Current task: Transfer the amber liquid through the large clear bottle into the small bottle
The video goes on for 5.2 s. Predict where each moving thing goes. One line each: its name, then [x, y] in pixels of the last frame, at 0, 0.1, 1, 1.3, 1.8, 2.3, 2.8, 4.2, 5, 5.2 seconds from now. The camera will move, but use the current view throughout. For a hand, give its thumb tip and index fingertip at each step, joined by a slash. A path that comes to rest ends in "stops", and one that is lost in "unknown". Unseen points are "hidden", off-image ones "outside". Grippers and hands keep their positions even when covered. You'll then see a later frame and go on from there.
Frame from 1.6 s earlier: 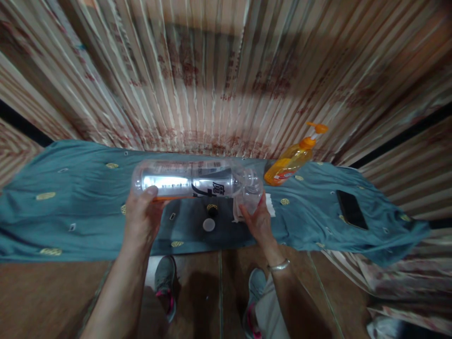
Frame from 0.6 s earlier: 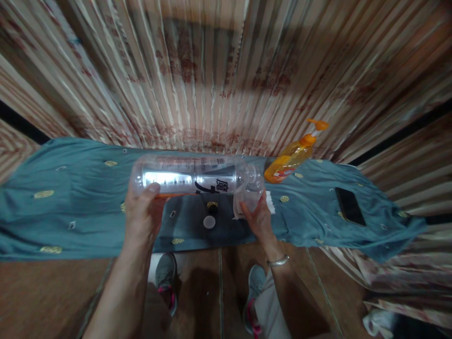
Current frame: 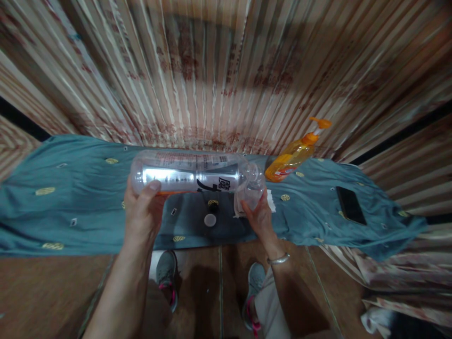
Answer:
left hand: [162, 179]/[147, 157] [163, 180]/[146, 156] [165, 180]/[151, 162] [163, 179]/[150, 162] [163, 180]/[151, 161] [163, 180]/[152, 164] stops

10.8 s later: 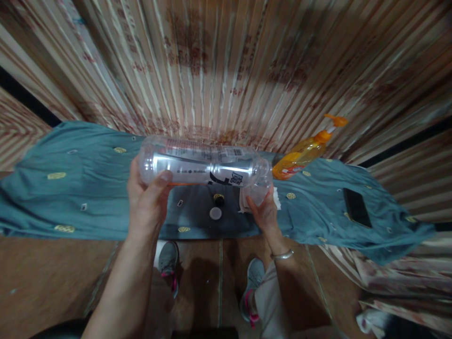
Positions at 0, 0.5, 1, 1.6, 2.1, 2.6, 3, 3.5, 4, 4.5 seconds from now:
left hand: [173, 173]/[157, 150] [171, 174]/[156, 150] [173, 174]/[155, 154] [170, 175]/[154, 152] [170, 175]/[154, 150] [170, 174]/[154, 152] [169, 174]/[153, 151] [169, 175]/[152, 151] [169, 176]/[152, 151] [169, 176]/[147, 149]

